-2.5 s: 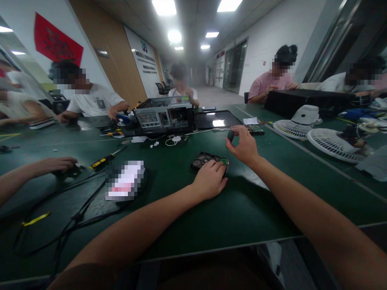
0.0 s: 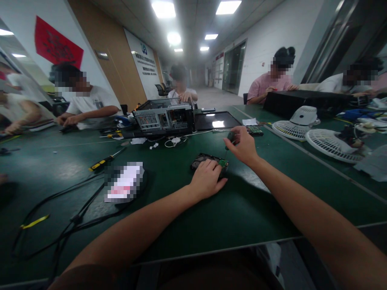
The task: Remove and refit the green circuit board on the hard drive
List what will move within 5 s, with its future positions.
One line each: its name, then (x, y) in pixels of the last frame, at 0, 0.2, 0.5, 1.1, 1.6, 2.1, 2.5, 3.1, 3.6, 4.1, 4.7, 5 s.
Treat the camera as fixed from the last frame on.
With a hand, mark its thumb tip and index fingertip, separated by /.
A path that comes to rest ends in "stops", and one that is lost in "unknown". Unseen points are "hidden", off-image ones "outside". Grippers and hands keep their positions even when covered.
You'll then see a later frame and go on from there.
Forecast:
left hand: (227, 179)/(222, 169) (228, 181)/(218, 170) (224, 180)/(215, 174) (219, 174)/(213, 170) (221, 174)/(220, 170) stops
right hand: (226, 139)/(231, 131) (225, 139)/(229, 133) (229, 135)/(225, 134) (231, 130)/(226, 137) (231, 130)/(226, 137) (233, 128)/(226, 137) (236, 129)/(226, 137) (232, 130)/(225, 137) (229, 133)/(226, 138) (229, 134)/(222, 139) (232, 132)/(229, 140) (236, 129)/(231, 138)

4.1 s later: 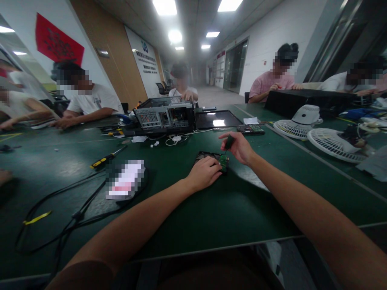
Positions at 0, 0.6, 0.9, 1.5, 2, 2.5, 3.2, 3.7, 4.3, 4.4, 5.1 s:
right hand: (230, 132)/(223, 137) (233, 130)/(229, 138) (237, 127)/(232, 136) (235, 126)/(230, 136) (236, 128)/(230, 131) (237, 128)/(235, 134) (237, 127)/(232, 133) (240, 127)/(234, 134) (238, 129)/(233, 134) (236, 130)/(232, 134) (233, 132)/(230, 133)

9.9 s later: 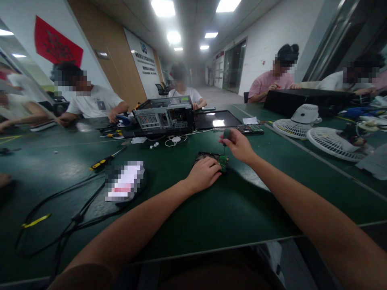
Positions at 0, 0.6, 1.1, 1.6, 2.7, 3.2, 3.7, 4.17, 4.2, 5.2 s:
dark green-handled screwdriver: (226, 140) (225, 141) (227, 140) (241, 134) (260, 145) (241, 146) (230, 154) stops
right hand: (222, 140)/(224, 133) (220, 142)/(227, 134) (222, 140)/(230, 129) (236, 134)/(238, 124) (258, 146)/(259, 145) (235, 149)/(235, 149) (225, 159)/(224, 159) stops

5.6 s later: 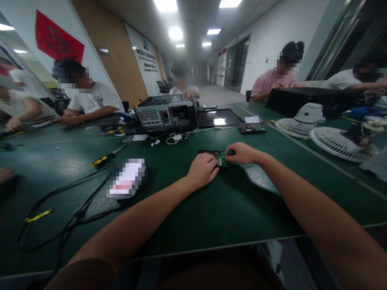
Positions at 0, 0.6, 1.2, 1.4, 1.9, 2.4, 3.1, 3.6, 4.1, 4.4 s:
dark green-handled screwdriver: (232, 152) (233, 150) (231, 152) (231, 151) (232, 150) (232, 153) (235, 146) (234, 147) (239, 145) (237, 144)
left hand: (218, 168)/(219, 165) (218, 168)/(218, 165) (218, 168)/(218, 164) (218, 168)/(218, 164) (218, 168)/(218, 165) (218, 168)/(219, 165) (219, 169)/(217, 156) (219, 168)/(207, 149) (217, 168)/(220, 159) (217, 169)/(221, 162)
right hand: (227, 158)/(227, 158) (228, 155)/(227, 155) (226, 160)/(226, 158) (226, 160)/(225, 158) (226, 158)/(226, 157) (227, 160)/(226, 160) (229, 150)/(230, 153) (225, 152)/(227, 153) (231, 134)/(230, 139) (233, 129)/(231, 131)

